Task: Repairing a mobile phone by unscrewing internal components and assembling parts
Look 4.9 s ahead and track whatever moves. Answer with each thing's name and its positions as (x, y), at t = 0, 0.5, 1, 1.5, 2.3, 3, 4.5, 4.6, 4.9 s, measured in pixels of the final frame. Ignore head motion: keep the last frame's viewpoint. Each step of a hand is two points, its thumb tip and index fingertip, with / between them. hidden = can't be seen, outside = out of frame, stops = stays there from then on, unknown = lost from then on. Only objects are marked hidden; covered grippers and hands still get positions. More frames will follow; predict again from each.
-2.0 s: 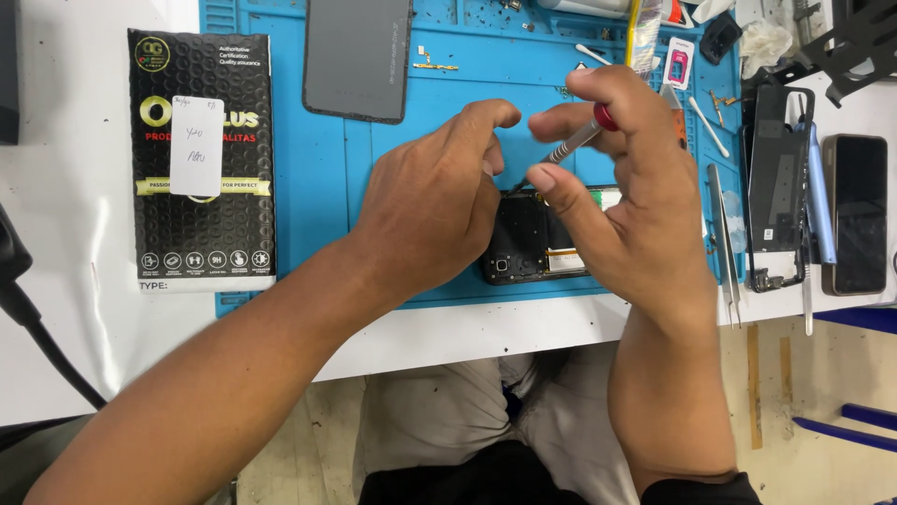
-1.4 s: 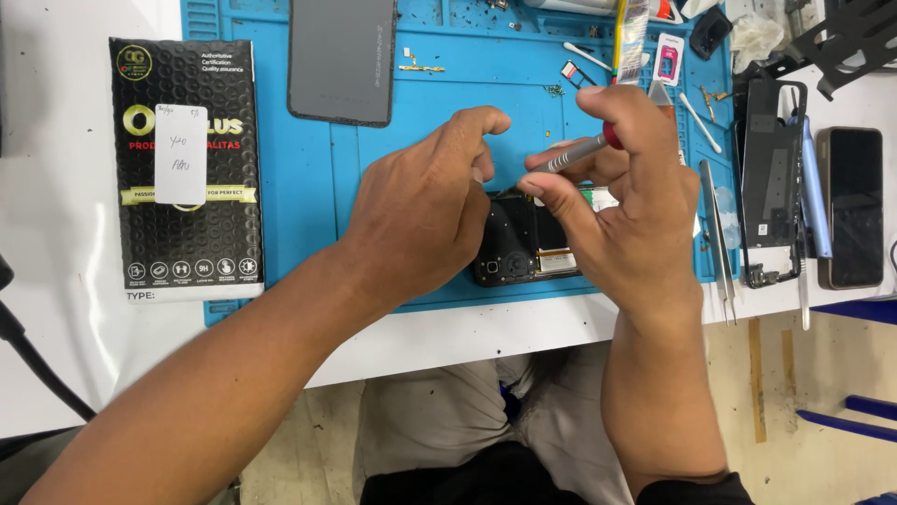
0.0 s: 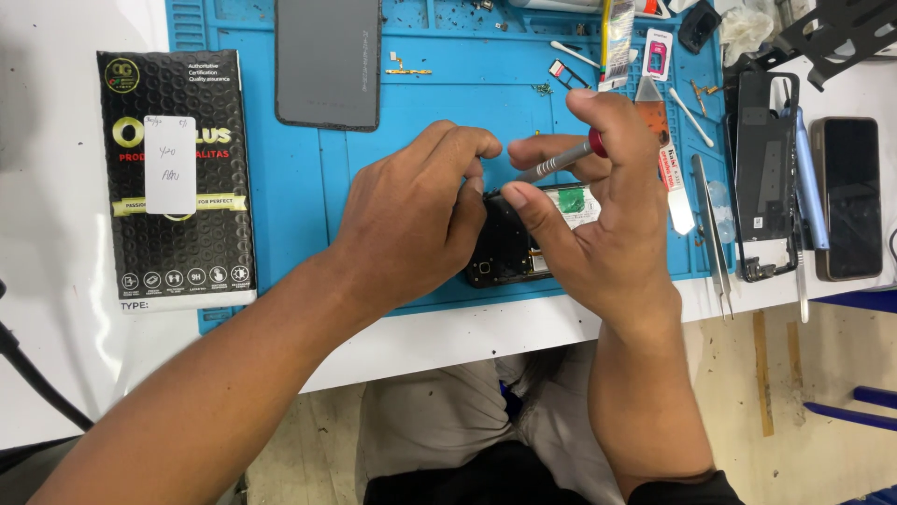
silver screwdriver with red cap: (554, 163) (574, 159) (598, 154) (617, 150) (607, 159) (545, 174) stops
left hand: (469, 180)/(493, 153) (493, 198)/(498, 170) (488, 186)/(497, 179) (483, 179)/(497, 177) (461, 185)/(496, 161) (454, 150)/(470, 116) stops
right hand: (513, 186)/(579, 105) (536, 178)/(609, 94) (564, 160)/(663, 85) (581, 157)/(703, 83) (574, 164)/(682, 97) (517, 186)/(581, 120) (524, 183)/(567, 124) (518, 190)/(571, 127) (519, 188)/(565, 132)

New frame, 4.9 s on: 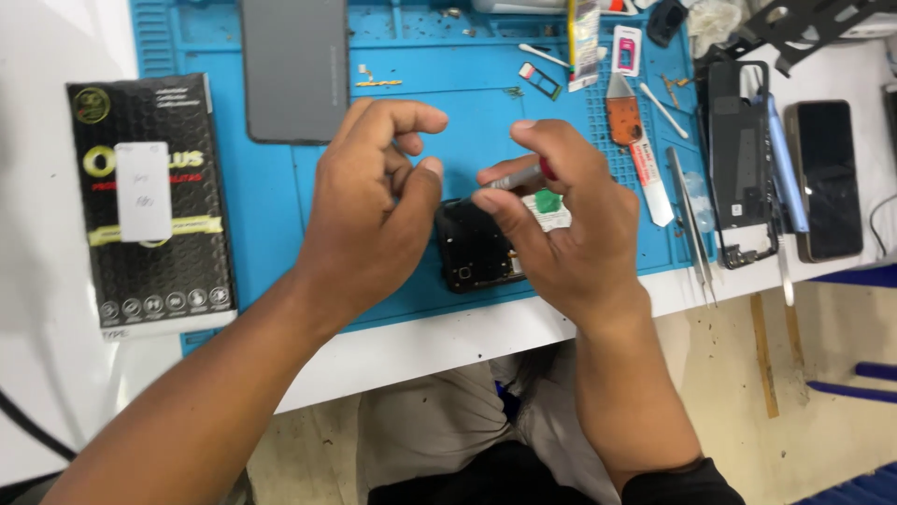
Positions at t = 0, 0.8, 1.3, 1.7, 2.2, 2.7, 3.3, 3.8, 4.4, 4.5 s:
silver screwdriver with red cap: (513, 180) (480, 198) (483, 197) (487, 193) (489, 191) (490, 191) (495, 185) stops
left hand: (426, 163)/(441, 130) (431, 163)/(438, 127) (438, 163)/(446, 130) (437, 164)/(448, 131) (438, 165)/(449, 131) stops
right hand: (487, 195)/(527, 138) (487, 205)/(488, 159) (484, 209)/(502, 156) (485, 210)/(505, 150) (482, 209)/(506, 149) (479, 208)/(515, 144) (477, 203)/(520, 140) (479, 205)/(528, 129) stops

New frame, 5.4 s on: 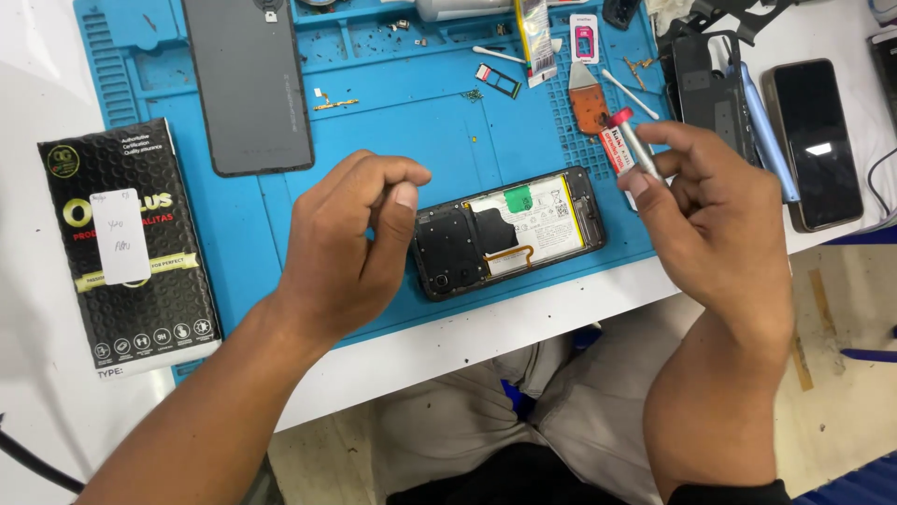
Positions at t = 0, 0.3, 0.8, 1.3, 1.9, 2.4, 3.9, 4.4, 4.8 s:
silver screwdriver with red cap: (641, 154) (629, 198) (629, 198) (645, 194) stops
opened smartphone with exposed battery: (507, 233) (507, 233) (507, 233) (507, 233) (520, 209) (509, 226) (519, 245) stops
grey phone back cover: (248, 76) (248, 76) (248, 76) (248, 76) (248, 76) (248, 76) (248, 76) (253, 46) (255, 43)
left hand: (406, 189)/(425, 180) (417, 193)/(427, 187) (422, 195)/(429, 188) (420, 205)/(415, 172) (482, 277)/(447, 173) (485, 291)/(432, 206) (403, 160)/(361, 148) (332, 120)/(184, 46) (260, 93)/(186, 23)
right hand: (634, 178)/(640, 134) (627, 212)/(622, 165) (629, 219)/(631, 176) (641, 217)/(647, 177) (630, 244)/(644, 203) (573, 241)/(584, 207) (502, 195)/(519, 214) (502, 194)/(511, 209) (532, 302)/(488, 188)

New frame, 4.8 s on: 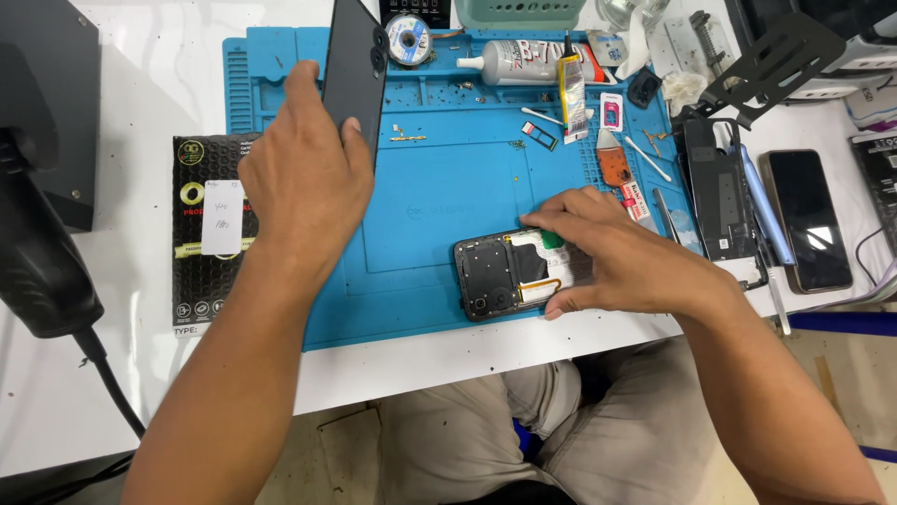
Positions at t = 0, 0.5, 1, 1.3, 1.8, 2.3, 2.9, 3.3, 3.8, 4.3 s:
opened smartphone with exposed battery: (540, 271) (539, 271) (541, 273) (545, 276) (561, 279) (585, 266) (646, 206) (798, 211) (797, 262) (798, 267)
grey phone back cover: (355, 87) (342, 99) (344, 111) (351, 116) (357, 124) stops
SIM card tray: (540, 136) (540, 136) (540, 136) (540, 136) (540, 136) (544, 160) (550, 189) (557, 234) stops
left hand: (350, 123)/(308, 67) (330, 128)/(289, 84) (344, 144)/(302, 130) (345, 146)/(309, 132) (562, 154)/(513, 122) (558, 145)/(527, 124) (559, 220)/(541, 181) (556, 265)/(555, 225) stops
right hand: (549, 321)/(519, 221) (545, 316)/(514, 221) (549, 317)/(519, 236) (555, 313)/(520, 238) (559, 318)/(539, 233) (569, 308)/(573, 217) (649, 278)/(663, 161) (818, 299)/(736, 183) (815, 340)/(733, 228) (811, 344)/(732, 232)

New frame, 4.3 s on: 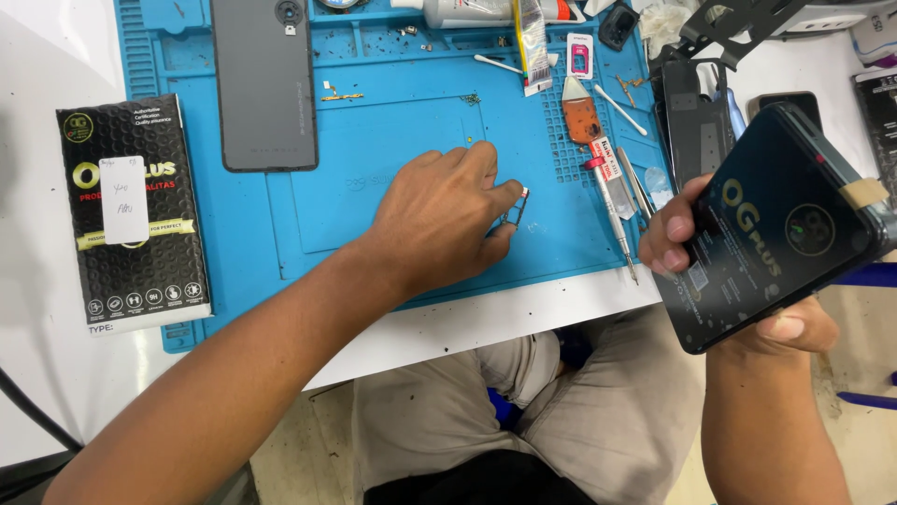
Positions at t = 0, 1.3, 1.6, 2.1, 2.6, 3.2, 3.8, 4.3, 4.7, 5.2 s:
opened smartphone with exposed battery: (769, 230) (733, 224) (734, 226) (679, 284) (644, 336) (616, 386) (617, 429) (616, 426) (649, 441) (633, 423)
SIM card tray: (516, 206) (515, 213) (513, 207) (516, 207) (518, 206) (527, 226) hidden hidden hidden hidden
left hand: (509, 229)/(513, 195) (497, 224)/(502, 207) (518, 226)/(495, 197) (508, 216)/(498, 212) (493, 216)/(485, 230) (511, 217)/(477, 233) (501, 338)/(487, 349) (532, 392)/(488, 393) (551, 421)/(481, 402) (567, 457)/(507, 414)
right hand: (775, 321)/(697, 192) (747, 309)/(673, 189) (753, 313)/(674, 191) (746, 288)/(613, 268) (678, 330)/(608, 347) (664, 372)/(570, 416) (655, 396)/(582, 485) (638, 385)/(568, 473) (635, 377)/(584, 437) (627, 361)/(563, 437)

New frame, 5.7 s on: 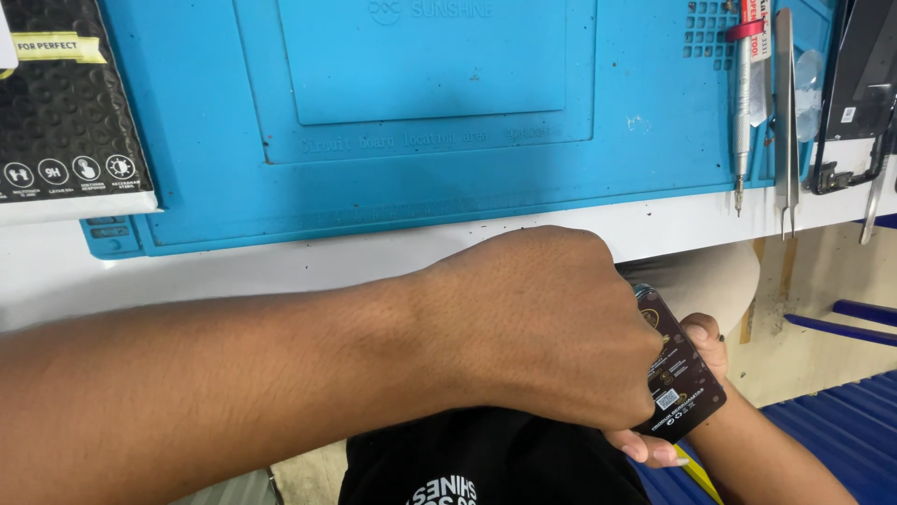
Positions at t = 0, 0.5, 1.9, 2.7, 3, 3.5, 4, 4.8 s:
opened smartphone with exposed battery: (673, 373) (661, 354) (683, 378) (821, 351) (714, 247) (566, 110) (541, 102) (535, 127)
left hand: (667, 458)/(579, 378) (615, 344)/(604, 279) (666, 386)/(659, 350) outside outside outside outside outside
right hand: (699, 332)/(593, 406) (717, 328)/(602, 390) (751, 357)/(616, 416) outside/(683, 286) (737, 316)/(609, 168) (550, 212)/(553, 21) (530, 205)/(515, 12) (526, 211)/(487, 42)

